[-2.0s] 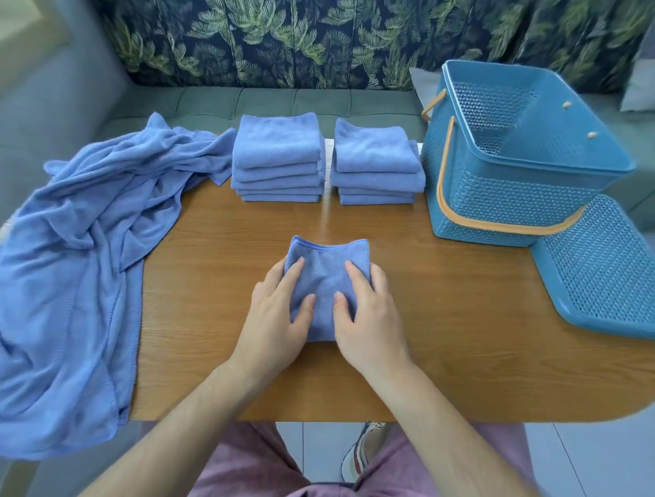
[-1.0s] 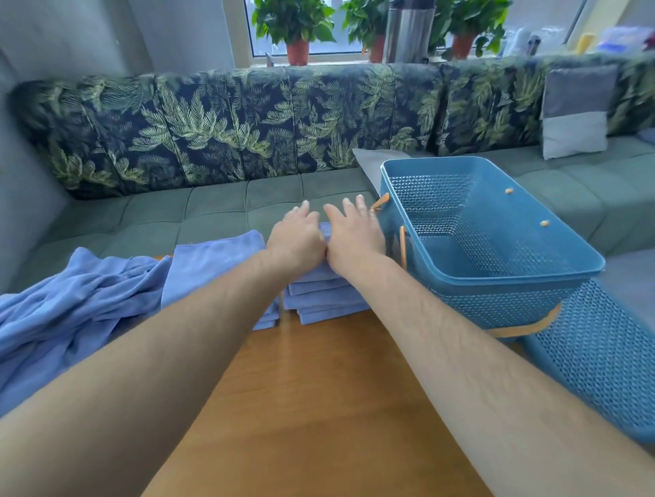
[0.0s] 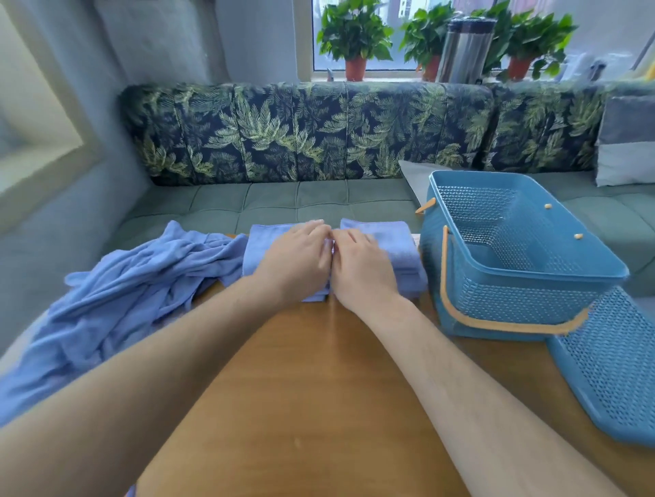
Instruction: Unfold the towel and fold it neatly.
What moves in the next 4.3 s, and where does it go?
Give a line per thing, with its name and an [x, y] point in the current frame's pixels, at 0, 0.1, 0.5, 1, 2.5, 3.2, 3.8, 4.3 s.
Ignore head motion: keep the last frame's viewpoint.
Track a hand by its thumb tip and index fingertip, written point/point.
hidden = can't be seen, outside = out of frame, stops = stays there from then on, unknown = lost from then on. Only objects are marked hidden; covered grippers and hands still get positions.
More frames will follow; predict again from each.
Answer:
blue towel with printed logo: hidden hidden [122, 292] [105, 304] [278, 414] [286, 419] [257, 416] [271, 408]
left hand: [324, 240]/[324, 242] [285, 255]/[287, 254] [109, 338]/[103, 315] [88, 330]/[94, 331] [307, 366]/[309, 352] [279, 352]/[276, 352] [223, 364]/[219, 361] [217, 357]/[211, 352]
right hand: [335, 248]/[331, 243] [294, 262]/[291, 253] [143, 332]/[138, 312] [135, 328]/[144, 349] [303, 372]/[323, 368] [369, 356]/[370, 344] [342, 368]/[342, 384] [345, 353]/[366, 325]

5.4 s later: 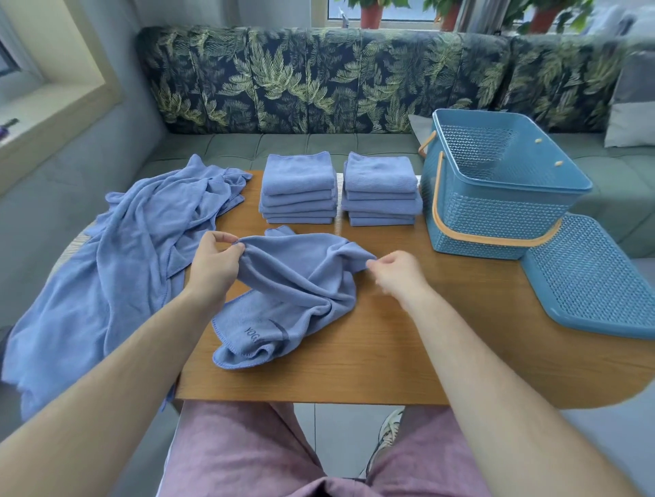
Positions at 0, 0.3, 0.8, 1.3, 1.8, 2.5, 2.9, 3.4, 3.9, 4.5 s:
blue towel with printed logo: [295, 287] [287, 289] [311, 278] [310, 274] [317, 185] [320, 160] [331, 209] [339, 127] [332, 271] [331, 288]
left hand: [240, 243]/[236, 241] [238, 249]/[233, 249] [235, 243]/[231, 244] [234, 234]/[241, 228] [201, 87]/[215, 74] outside [208, 52]/[203, 7] [218, 40]/[218, 40] [253, 294]/[253, 291] [248, 295]/[254, 339]
right hand: [371, 267]/[376, 272] [339, 268]/[345, 278] [393, 248]/[397, 246] [387, 234]/[380, 232] [454, 83]/[439, 72] outside [484, 84]/[487, 48] [468, 45]/[459, 47] [414, 303]/[408, 300] [415, 310]/[415, 345]

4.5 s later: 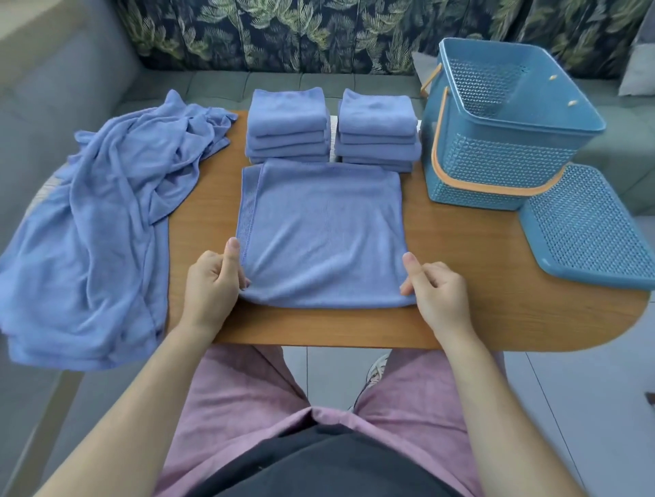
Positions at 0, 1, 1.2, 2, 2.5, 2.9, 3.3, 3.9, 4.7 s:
blue towel with printed logo: [321, 236] [337, 272] [336, 274] [335, 275] [336, 272] [334, 273] [332, 274] [333, 271] [329, 213]
left hand: [235, 242]/[243, 286] [314, 221]/[304, 204] [294, 198]/[290, 189] [292, 194]/[288, 193] [275, 192]/[273, 172] [270, 188]/[266, 173] [259, 187]/[265, 183] [264, 190]/[264, 190] [231, 103]/[224, 95]
right hand: [407, 259]/[405, 293] [378, 227]/[378, 215] [389, 206]/[387, 197] [401, 205]/[402, 203] [395, 202]/[394, 184] [394, 197]/[392, 183] [390, 197]/[395, 181] [397, 193]/[396, 192] [424, 114]/[438, 96]

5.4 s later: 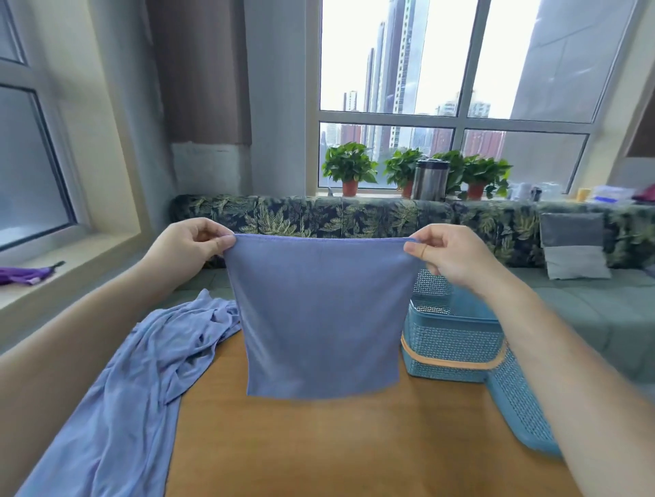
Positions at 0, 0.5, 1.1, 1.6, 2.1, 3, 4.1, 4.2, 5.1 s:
blue towel with printed logo: [322, 316] [319, 323] [322, 409] [325, 438] [326, 412] [326, 411] [333, 425] [335, 427] [335, 458]
left hand: [232, 239]/[231, 241] [239, 258]/[239, 259] [240, 409]/[238, 411] [249, 407]/[247, 412] [268, 363]/[266, 365] [314, 408]/[310, 385] [321, 413]/[297, 425] [327, 425]/[309, 433] outside
right hand: [406, 246]/[408, 250] [395, 265]/[396, 265] [396, 419]/[398, 415] [402, 428]/[404, 429] [388, 378]/[390, 383] [341, 410]/[348, 387] [354, 426]/[356, 408] [347, 440]/[346, 417] outside

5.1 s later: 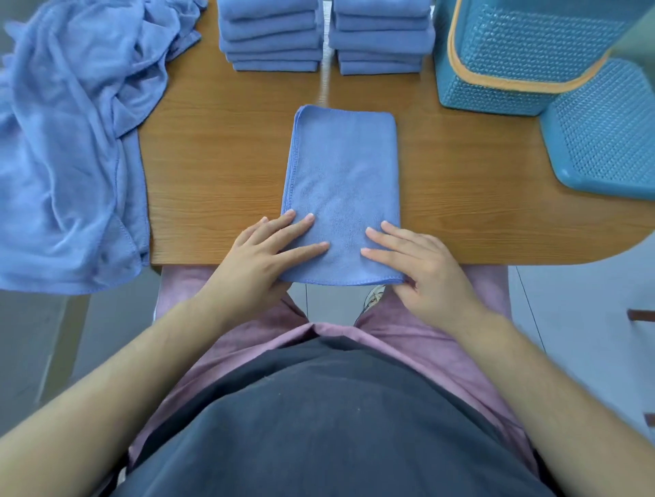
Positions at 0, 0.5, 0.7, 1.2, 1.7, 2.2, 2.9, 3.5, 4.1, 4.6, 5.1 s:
blue towel with printed logo: [342, 195] [348, 198] [344, 184] [338, 178] [337, 180] [338, 178] [348, 84] outside outside outside outside
left hand: [281, 271]/[321, 244] [295, 191]/[297, 166] [283, 166]/[310, 165] [313, 169]/[303, 146] [329, 178]/[324, 145] [314, 189]/[302, 162] [305, 94]/[309, 42] outside outside [217, 20]/[224, 7] [50, 80]/[16, 46]
right hand: [399, 275]/[365, 247] [404, 205]/[400, 205] [392, 165]/[380, 157] [370, 163]/[377, 138] [357, 169]/[364, 139] [373, 188]/[384, 164] [396, 95]/[386, 59] outside outside [237, 28]/[229, 3] [102, 85]/[99, 60]

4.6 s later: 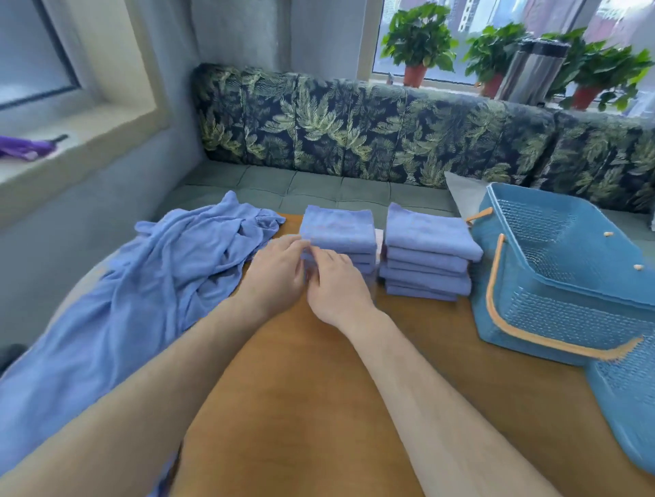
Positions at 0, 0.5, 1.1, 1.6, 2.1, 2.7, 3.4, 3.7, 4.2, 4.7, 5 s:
blue towel: hidden [167, 284] [176, 280] [218, 288] [312, 341] [354, 392] [343, 370] [360, 353] [397, 265] [461, 338] [424, 344]
left hand: [299, 265]/[305, 250] [151, 280]/[140, 253] [181, 315]/[189, 307] [240, 271]/[234, 270] [305, 242]/[301, 240] [385, 300]/[387, 328] [281, 269]/[282, 273] [279, 228]/[278, 227] [293, 124]/[319, 97] [303, 101]/[298, 53] [311, 163]/[318, 153]
right hand: [312, 270]/[309, 249] [191, 292]/[196, 270] [195, 270]/[196, 287] [261, 278]/[259, 294] [387, 246]/[386, 255] [392, 293]/[399, 287] [456, 310]/[456, 298] [491, 269]/[489, 269] [580, 160]/[571, 160] outside [576, 197]/[566, 193]

